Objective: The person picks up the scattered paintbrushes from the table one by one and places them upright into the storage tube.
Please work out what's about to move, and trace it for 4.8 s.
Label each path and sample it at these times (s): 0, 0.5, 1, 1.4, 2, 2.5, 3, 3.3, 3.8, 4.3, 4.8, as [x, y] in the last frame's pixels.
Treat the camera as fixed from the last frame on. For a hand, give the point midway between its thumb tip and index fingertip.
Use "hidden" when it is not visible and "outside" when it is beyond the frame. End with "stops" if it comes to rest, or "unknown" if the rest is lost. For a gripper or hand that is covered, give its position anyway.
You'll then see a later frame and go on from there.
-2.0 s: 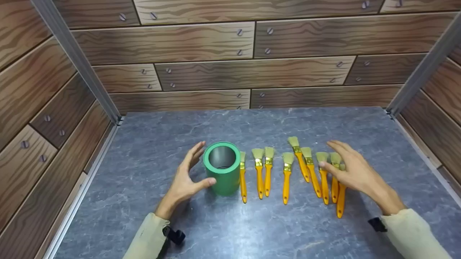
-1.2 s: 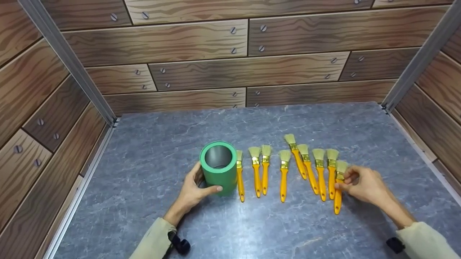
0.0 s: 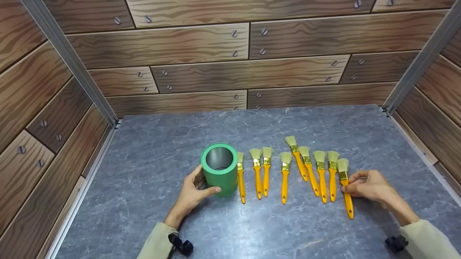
orange-handled paintbrush: [346, 189] [336, 172] [306, 156] [284, 147] [264, 140] [248, 137] [231, 136] [225, 145] [220, 164] stops
right hand: [348, 188] [336, 173] [310, 158] [289, 149] [270, 143] [255, 141] [238, 140] [232, 147] [232, 149] [245, 150] [272, 151]

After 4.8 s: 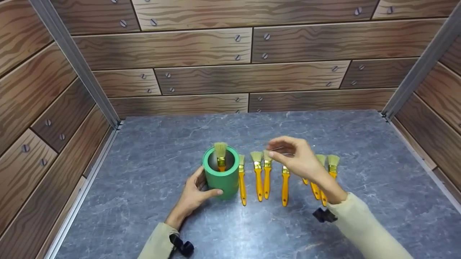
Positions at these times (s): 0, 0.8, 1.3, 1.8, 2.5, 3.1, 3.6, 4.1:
orange-handled paintbrush: [333, 178] [333, 178] [333, 178] [333, 179] [334, 180] [335, 172] [315, 154] [298, 141]
right hand: [274, 153] [313, 165] [328, 176] [335, 184] [337, 187] [336, 180] [317, 162] [299, 154]

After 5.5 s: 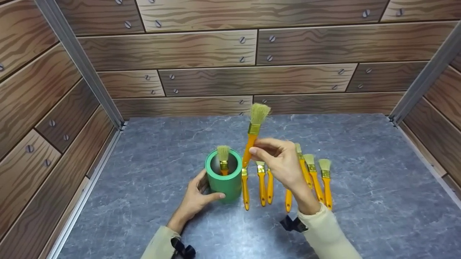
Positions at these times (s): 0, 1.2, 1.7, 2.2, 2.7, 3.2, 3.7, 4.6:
orange-handled paintbrush: [252, 137] [225, 167] stops
right hand: [257, 151] [238, 158] [252, 161] [281, 167] [305, 169] [320, 176] [328, 186] [332, 186]

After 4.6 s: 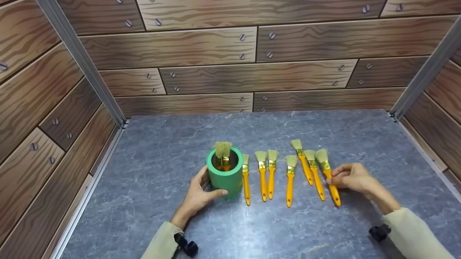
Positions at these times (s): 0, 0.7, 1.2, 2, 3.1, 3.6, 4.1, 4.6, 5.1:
orange-handled paintbrush: [329, 178] [315, 157] [292, 151] [260, 137] [220, 146] [216, 164] stops
right hand: [332, 182] [317, 164] [294, 159] [263, 147] [227, 149] [229, 150] [245, 152] [273, 151] [291, 155]

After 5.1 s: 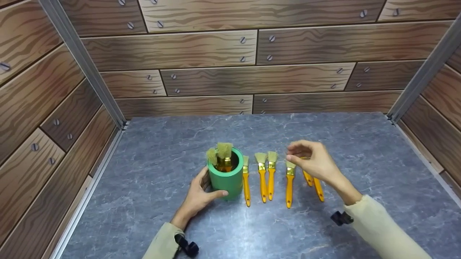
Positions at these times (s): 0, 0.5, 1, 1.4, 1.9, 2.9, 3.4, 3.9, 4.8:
orange-handled paintbrush: [316, 179] [316, 179] [316, 179] [315, 176] [315, 175] [315, 171] [299, 156] [277, 145] [239, 132]
right hand: [291, 156] [304, 167] [312, 176] [318, 181] [320, 182] [319, 178] [303, 166] [281, 158] [245, 146]

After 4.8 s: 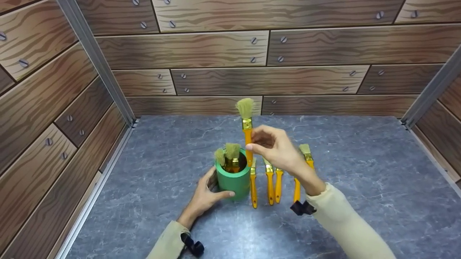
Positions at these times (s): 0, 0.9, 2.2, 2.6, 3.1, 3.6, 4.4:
orange-handled paintbrush: [248, 133] [233, 165] stops
right hand: [253, 147] [241, 147] [280, 150] [294, 153] [308, 158] [315, 168] [316, 173]

